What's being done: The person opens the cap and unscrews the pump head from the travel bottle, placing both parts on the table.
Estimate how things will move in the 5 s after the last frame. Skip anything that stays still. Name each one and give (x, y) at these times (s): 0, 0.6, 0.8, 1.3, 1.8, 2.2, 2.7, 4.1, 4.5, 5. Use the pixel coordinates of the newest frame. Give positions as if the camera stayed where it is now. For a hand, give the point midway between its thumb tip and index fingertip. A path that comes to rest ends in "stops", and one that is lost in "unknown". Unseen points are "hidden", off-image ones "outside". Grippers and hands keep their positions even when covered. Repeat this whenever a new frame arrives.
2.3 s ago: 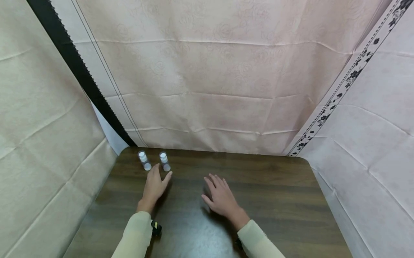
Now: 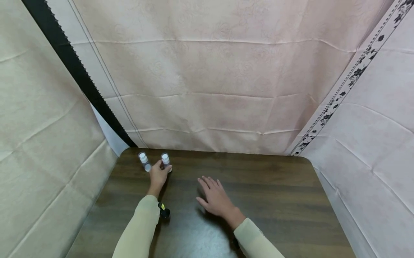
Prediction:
clear travel bottle: (166, 165) (171, 165) (173, 165) (181, 167) (189, 171) (196, 172) (204, 174) (211, 177) (213, 179) (213, 180)
clear plastic cap: (165, 156) (172, 155) (175, 154) (186, 156) (199, 162) (208, 166) (216, 172) (225, 176) (226, 178) (226, 180)
white pump head: (166, 158) (172, 158) (174, 157) (185, 159) (196, 164) (205, 168) (213, 172) (221, 176) (222, 178) (222, 180)
left hand: (167, 163) (172, 163) (175, 163) (183, 165) (192, 168) (198, 170) (204, 173) (210, 177) (212, 178) (213, 180)
right hand: (196, 188) (203, 179) (204, 178) (207, 174) (209, 168) (213, 166) (213, 170) (219, 176) (220, 178) (220, 180)

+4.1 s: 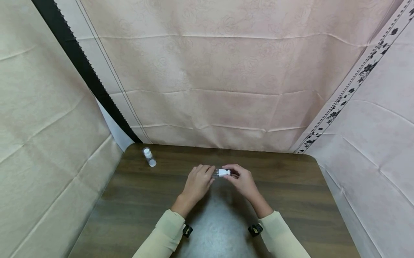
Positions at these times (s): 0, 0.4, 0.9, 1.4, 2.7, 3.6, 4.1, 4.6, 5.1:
clear travel bottle: (214, 173) (216, 176) (216, 177) (216, 179) (208, 175) (207, 178) stops
clear plastic cap: (228, 172) (229, 175) (229, 176) (231, 178) (231, 172) (240, 167) (242, 165) stops
white pump head: (224, 173) (225, 175) (226, 176) (226, 178) (218, 173) stops
right hand: (222, 172) (223, 174) (223, 176) (225, 177) (232, 173) (239, 168) (240, 166) stops

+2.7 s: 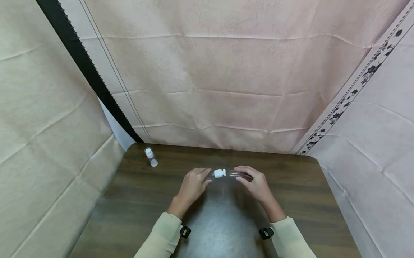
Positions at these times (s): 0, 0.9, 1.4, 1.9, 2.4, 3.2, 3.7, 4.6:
clear plastic cap: (234, 173) (243, 168) (244, 166) (247, 165) (247, 166) (246, 168) (245, 168) (249, 168)
right hand: (234, 174) (241, 169) (242, 167) (244, 166) (244, 166) (245, 168) (244, 169) (243, 164)

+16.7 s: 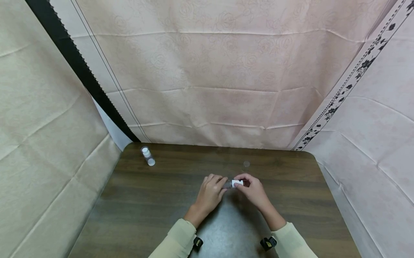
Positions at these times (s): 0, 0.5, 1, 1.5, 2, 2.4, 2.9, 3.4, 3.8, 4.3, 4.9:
clear travel bottle: (226, 185) (226, 184) (227, 185) (227, 184) (226, 184) (226, 185) (225, 185) (222, 185) (220, 183) stops
white pump head: (237, 183) (237, 183) (238, 183) (238, 182) (237, 178) (237, 177) (245, 173) (251, 170) (255, 167) (257, 165) (261, 166)
right hand: (233, 182) (233, 182) (234, 181) (234, 182) (236, 179) (236, 177) (244, 173) (250, 170) (254, 168) (256, 165) (259, 165)

